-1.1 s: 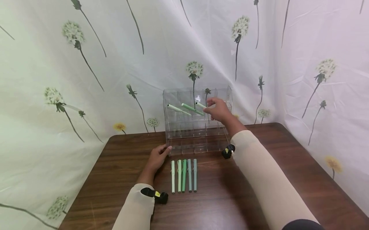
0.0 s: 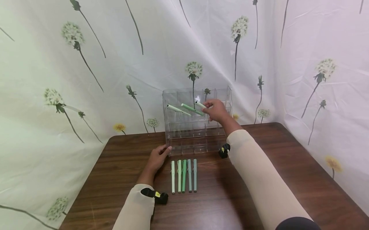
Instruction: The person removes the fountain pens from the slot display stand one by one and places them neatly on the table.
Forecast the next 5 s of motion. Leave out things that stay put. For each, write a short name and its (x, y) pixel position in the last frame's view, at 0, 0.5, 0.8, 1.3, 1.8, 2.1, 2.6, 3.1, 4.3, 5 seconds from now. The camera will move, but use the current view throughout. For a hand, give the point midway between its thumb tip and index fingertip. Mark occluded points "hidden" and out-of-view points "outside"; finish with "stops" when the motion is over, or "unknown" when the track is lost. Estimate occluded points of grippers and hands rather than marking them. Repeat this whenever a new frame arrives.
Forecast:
pale mint fountain pen: (204, 107) (204, 106) (207, 101) (210, 95) (210, 93) (210, 99) (209, 117) (210, 131) (206, 162) (205, 169)
right hand: (195, 108) (195, 106) (198, 103) (200, 95) (201, 90) (203, 95) (203, 106) (202, 118) (197, 151) (195, 159)

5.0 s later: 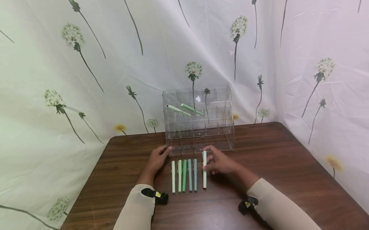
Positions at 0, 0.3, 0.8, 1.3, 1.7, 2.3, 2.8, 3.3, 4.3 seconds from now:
right hand: (195, 159) (194, 159) (194, 161) (192, 164) (192, 164) (193, 162) (195, 161) (196, 156) (195, 131)

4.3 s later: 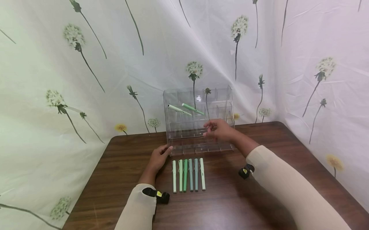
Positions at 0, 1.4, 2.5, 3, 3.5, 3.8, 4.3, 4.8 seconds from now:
green fountain pen: (193, 109) (193, 109) (191, 108) (191, 108) (193, 105) (194, 103) (196, 97) (198, 99)
right hand: (196, 131) (187, 107) (181, 108) (181, 108) (183, 106) (184, 102) (185, 96) (188, 98)

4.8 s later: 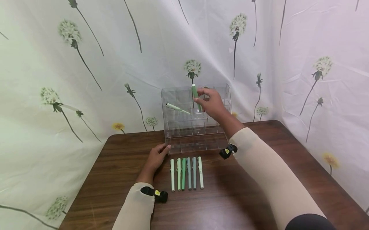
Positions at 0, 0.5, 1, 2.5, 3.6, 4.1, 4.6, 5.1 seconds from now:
green fountain pen: (197, 98) (204, 115) (210, 130) (209, 163) (207, 168) (207, 169) stops
right hand: (187, 96) (194, 106) (198, 117) (199, 152) (198, 158) (197, 159) stops

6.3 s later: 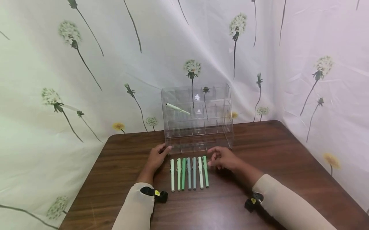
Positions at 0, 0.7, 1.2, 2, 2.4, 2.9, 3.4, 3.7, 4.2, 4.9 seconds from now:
pale mint fountain pen: (178, 109) (178, 109) (178, 109) (178, 109) (178, 109) (178, 109) (177, 109) (177, 109) (177, 108) (178, 100)
right hand: (200, 158) (200, 147) (194, 131) (181, 110) (176, 106) (173, 107) (169, 110) (168, 109) (168, 109) (169, 101)

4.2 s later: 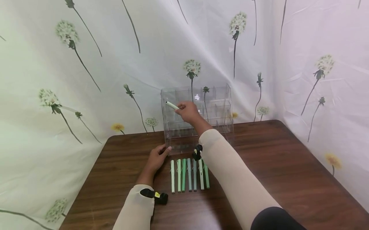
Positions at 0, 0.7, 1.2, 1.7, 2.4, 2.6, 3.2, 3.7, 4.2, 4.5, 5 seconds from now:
pale mint fountain pen: (176, 109) (178, 100) (178, 95) (185, 97) (194, 126) (196, 132) (206, 150) (210, 159) (212, 166) (212, 169) (212, 171)
right hand: (168, 109) (169, 101) (168, 95) (176, 92) (185, 113) (187, 120) (196, 137) (200, 149) (202, 156) (201, 159) (201, 161)

